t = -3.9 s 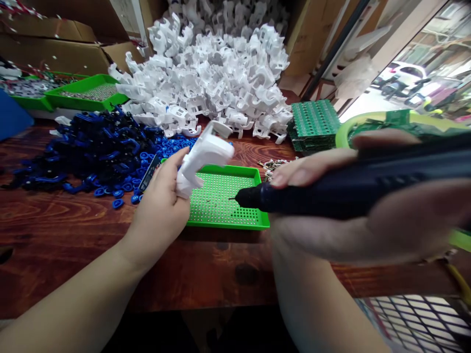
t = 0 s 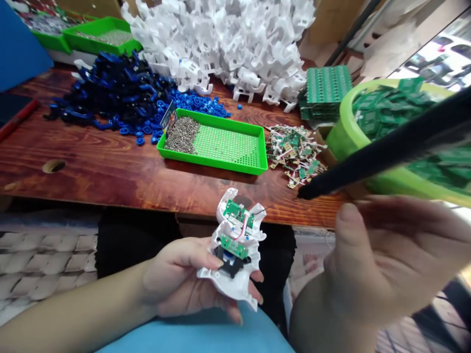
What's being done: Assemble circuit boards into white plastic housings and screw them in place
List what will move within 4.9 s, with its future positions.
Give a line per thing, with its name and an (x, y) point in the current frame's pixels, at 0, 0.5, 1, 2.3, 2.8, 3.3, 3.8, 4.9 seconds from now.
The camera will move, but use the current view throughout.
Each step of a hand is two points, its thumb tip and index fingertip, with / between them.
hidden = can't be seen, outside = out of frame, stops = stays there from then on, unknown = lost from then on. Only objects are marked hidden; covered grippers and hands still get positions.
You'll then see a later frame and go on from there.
white plastic housing with circuit boards: (235, 247) (224, 252) (226, 248) (212, 224) (214, 228) (220, 231) (213, 234) (207, 267)
left hand: (218, 267)/(260, 269) (212, 239)/(253, 266) (222, 261)/(246, 273) (223, 275)/(240, 255) (234, 275)/(246, 245) (226, 272)/(241, 238) (220, 266)/(239, 232) unknown
right hand: (333, 213)/(399, 204) (242, 233)/(236, 230) (240, 246)/(230, 245) (229, 252)/(226, 250) (229, 249)/(225, 247) (230, 253)/(222, 251) (229, 254)/(219, 252) (237, 269)/(216, 264)

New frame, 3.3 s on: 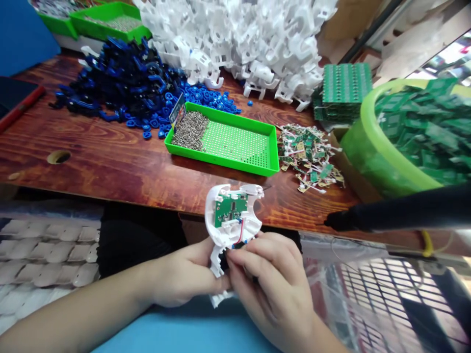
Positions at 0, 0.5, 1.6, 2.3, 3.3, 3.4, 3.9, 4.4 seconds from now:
white plastic housing with circuit boards: (230, 235) (223, 239) (217, 275) (216, 252) (187, 262) (201, 237) (203, 256) (200, 303)
right hand: (241, 261)/(233, 259) (239, 261)/(229, 259) (251, 281)/(226, 273) (233, 246)/(226, 236) (219, 262)/(213, 265) (224, 250)/(217, 254) (214, 255)/(210, 256) (214, 278)/(207, 271)

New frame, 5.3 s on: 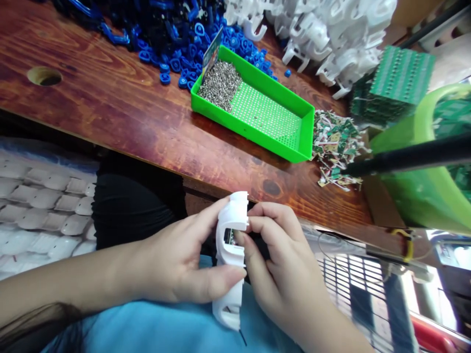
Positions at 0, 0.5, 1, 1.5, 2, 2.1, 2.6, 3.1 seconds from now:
white plastic housing with circuit boards: (231, 257) (228, 255) (230, 256) (229, 258) (214, 228) (218, 227) (232, 226) (235, 231)
left hand: (231, 279)/(249, 205) (220, 296)/(245, 203) (219, 297)/(248, 206) (219, 297)/(250, 205) (223, 269)/(231, 188) (224, 265)/(227, 190) (208, 288)/(242, 195) (210, 268)/(261, 236)
right hand: (247, 233)/(240, 232) (254, 249)/(244, 238) (244, 252)/(234, 245) (245, 251)/(237, 243) (248, 278)/(295, 196) (240, 267)/(286, 191) (249, 253)/(269, 194) (270, 232)/(270, 187)

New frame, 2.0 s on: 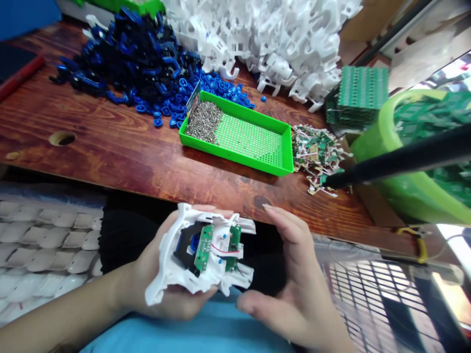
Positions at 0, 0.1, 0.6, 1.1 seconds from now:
white plastic housing with circuit boards: (205, 252) (209, 250) (223, 247) (225, 252)
left hand: (217, 291)/(215, 214) (218, 287)/(211, 216) (203, 312)/(227, 218) (202, 291)/(249, 255)
right hand: (240, 298)/(273, 213) (236, 288)/(267, 209) (245, 272)/(255, 212) (261, 249)/(252, 207)

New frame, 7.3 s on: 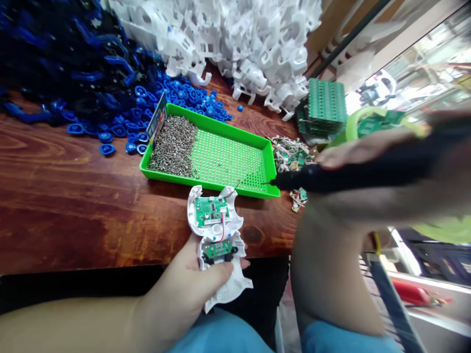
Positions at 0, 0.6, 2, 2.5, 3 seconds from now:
black electric screwdriver: (375, 169) (354, 116) hidden hidden hidden
right hand: (445, 126)/(412, 120) (329, 107)/(328, 110) unknown

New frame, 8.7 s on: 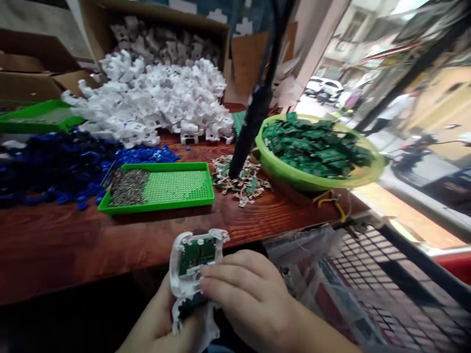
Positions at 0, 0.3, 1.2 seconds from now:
right hand: (217, 303)/(201, 285) (216, 279)/(203, 280) (206, 286)/(195, 289)

